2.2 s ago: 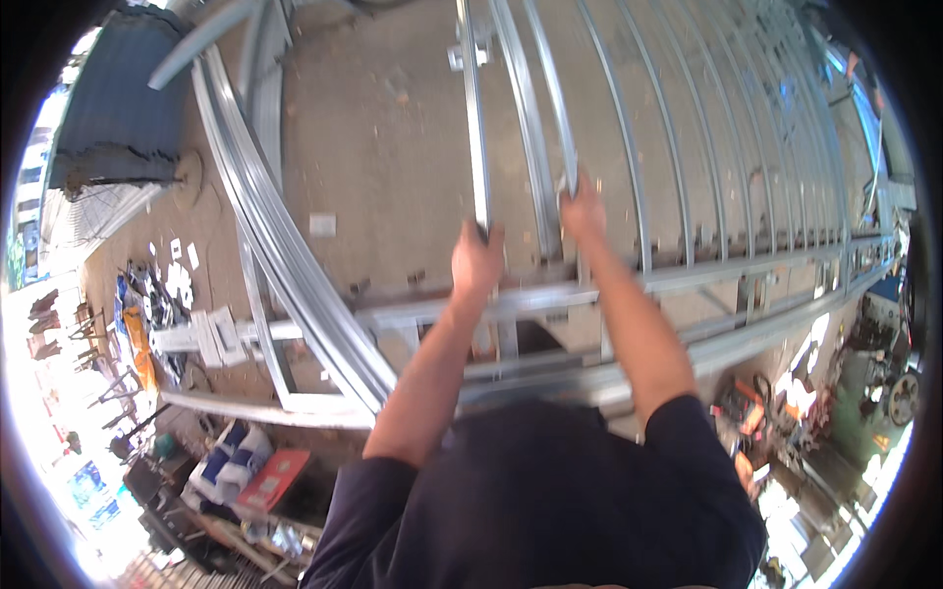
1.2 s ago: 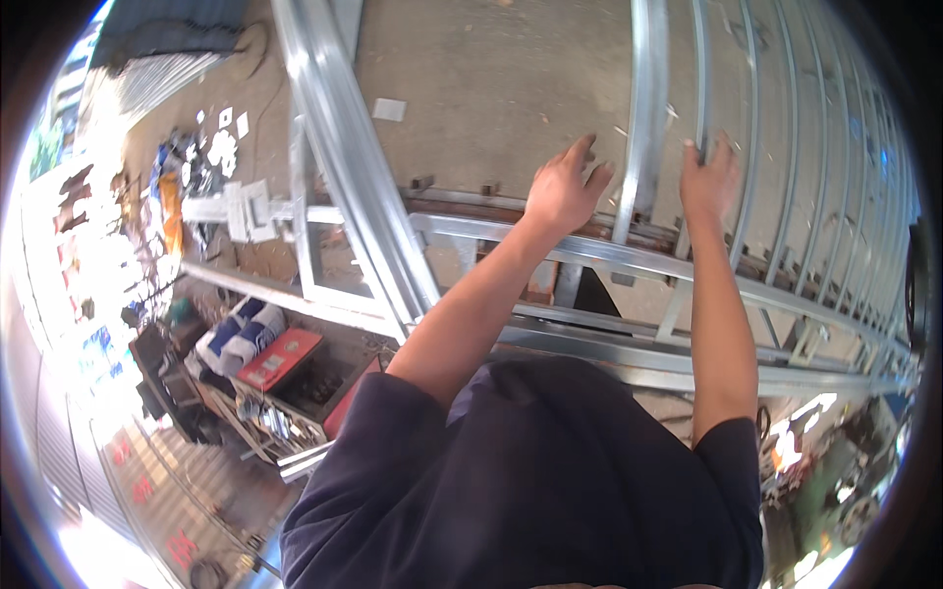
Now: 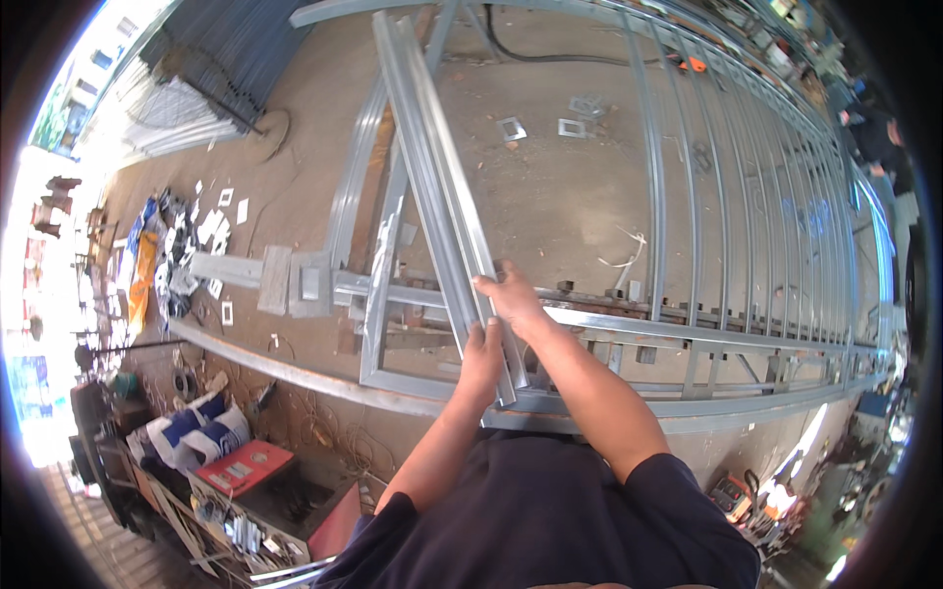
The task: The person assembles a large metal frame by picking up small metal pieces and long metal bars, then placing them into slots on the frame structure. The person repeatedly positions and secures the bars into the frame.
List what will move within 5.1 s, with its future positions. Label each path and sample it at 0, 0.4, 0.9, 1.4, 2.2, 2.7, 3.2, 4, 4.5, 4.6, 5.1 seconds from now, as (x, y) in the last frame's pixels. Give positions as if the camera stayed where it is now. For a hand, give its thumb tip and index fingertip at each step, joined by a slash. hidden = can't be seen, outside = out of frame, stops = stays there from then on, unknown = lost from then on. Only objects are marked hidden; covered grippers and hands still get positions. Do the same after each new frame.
galvanized square steel bar: hidden (470, 152) (554, 131) (569, 135) (571, 196) (571, 191) (557, 160) stops
galvanized square steel bar: (460, 199) (539, 157) (611, 149) (614, 157) (617, 208) (616, 200) (606, 167) stops
galvanized square steel bar: hidden hidden hidden hidden hidden hidden (468, 221) (422, 190) (486, 136) (486, 140) (509, 170)
bundle of long steel bars: (438, 214) (418, 181) (418, 181) (418, 181) (418, 181) (418, 181) (432, 247) (371, 246) (374, 230) (372, 230) (376, 254)
left hand: (495, 323)/(485, 324) (496, 307)/(485, 313) (545, 250)/(528, 253) (560, 260)/(542, 263) (570, 246)/(549, 247) (570, 242)/(543, 227) (475, 333)/(455, 335) (387, 362)/(373, 345) (393, 364)/(366, 343) (391, 365)/(364, 343) (387, 370)/(363, 343)
right hand: (477, 278)/(494, 266) (543, 265)/(559, 250) (599, 220)/(602, 215) (604, 224)/(602, 224) (608, 219)/(604, 224) (608, 220)/(619, 219) (481, 345)/(491, 329) (455, 313)/(461, 325) (494, 206)/(490, 221) (493, 208)/(489, 221) (510, 215)/(524, 227)

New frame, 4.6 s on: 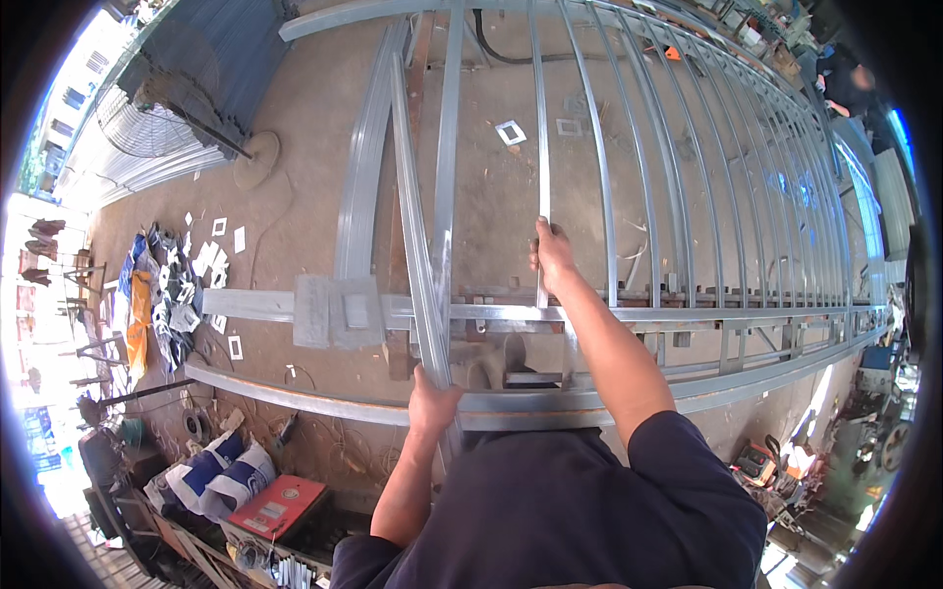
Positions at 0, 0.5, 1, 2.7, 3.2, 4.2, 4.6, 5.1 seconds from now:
galvanized square steel bar: (544, 152) (558, 178) (561, 157) stops
galvanized square steel bar: hidden hidden hidden (489, 155) (509, 135) (509, 180) (507, 133) (507, 133)
bundle of long steel bars: (414, 247) (420, 271) (423, 280) (398, 258) (400, 254) (411, 296) (400, 237) (407, 219)
left hand: (459, 384)/(423, 366) (455, 390)/(421, 366) (456, 390)/(421, 367) (452, 405)/(436, 395) (449, 410)/(429, 395) (456, 417)/(433, 402) (443, 411)/(423, 394) (432, 409)/(415, 383)
right hand: (541, 217)/(535, 230) (551, 222)/(562, 231) (491, 288)/(500, 282) (499, 254)/(501, 271) (505, 209)/(515, 220) (496, 208)/(513, 210) (464, 265)/(477, 251) (394, 363)/(398, 359)

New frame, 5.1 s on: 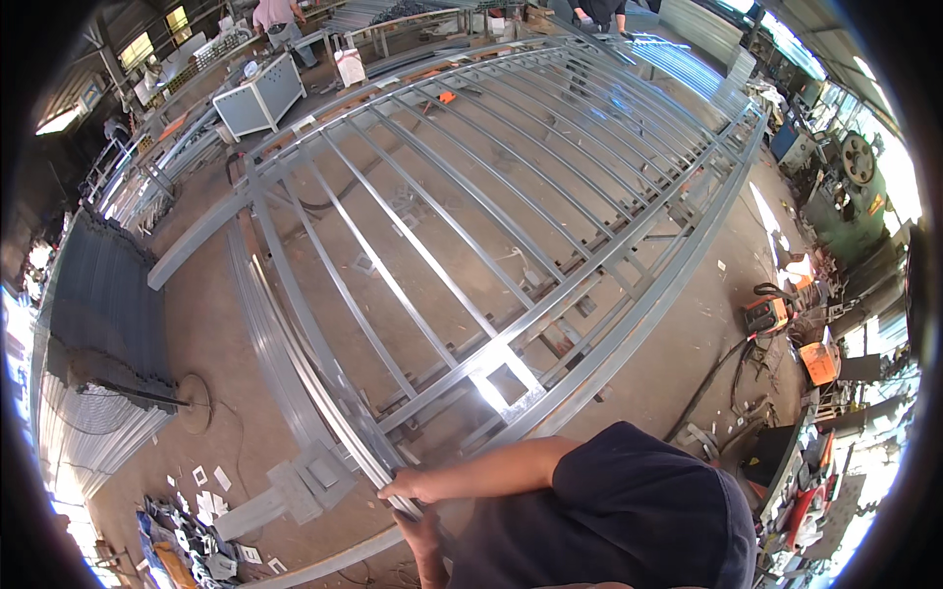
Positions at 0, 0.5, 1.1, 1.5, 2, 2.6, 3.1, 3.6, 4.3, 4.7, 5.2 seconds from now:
bundle of long steel bars: (314, 386) (264, 381) outside outside outside outside outside outside stops
left hand: (431, 509)/(406, 499) (448, 539)/(414, 531) (558, 583)/outside outside outside (629, 563)/(636, 556) (599, 553)/(601, 544) (596, 532)/(596, 521) (613, 488)/(608, 479) (639, 484)/(630, 479) (671, 503)/(668, 498)
right hand: (378, 494)/(382, 491) (347, 504)/(345, 488) outside outside outside outside outside outside (701, 575)/(697, 571) (738, 554)/(734, 550) outside

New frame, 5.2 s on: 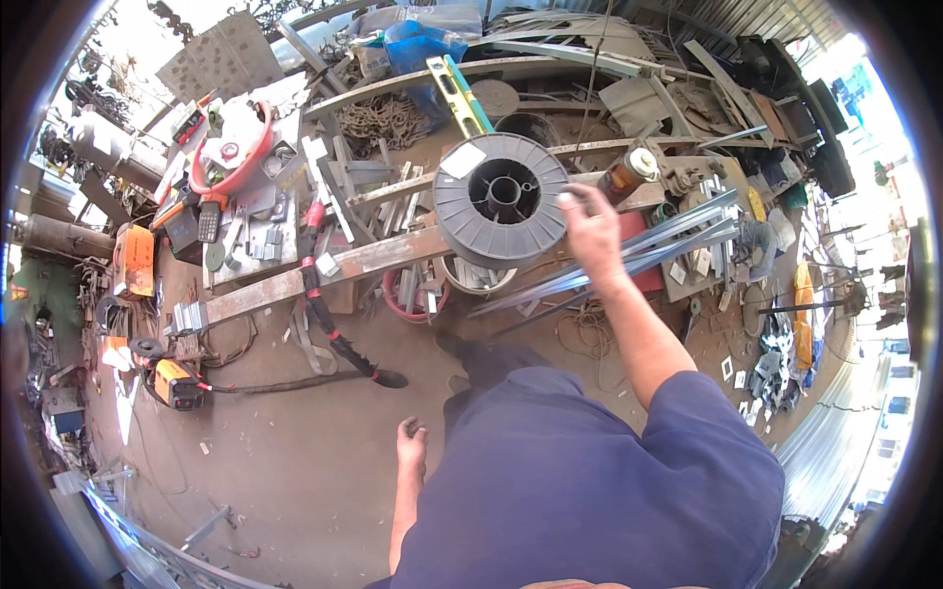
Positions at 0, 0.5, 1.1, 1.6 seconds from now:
bottle of brown tea with cream lid: (628, 174) (627, 172) (598, 275) (618, 525)
left hand: (422, 426)/(417, 422) (471, 461)/(461, 459) (572, 420)/(537, 425) (631, 499)/(597, 539)
right hand: (560, 197)/(562, 189) (639, 166)/(633, 165) (607, 264)/(607, 271) (667, 528)/(649, 522)

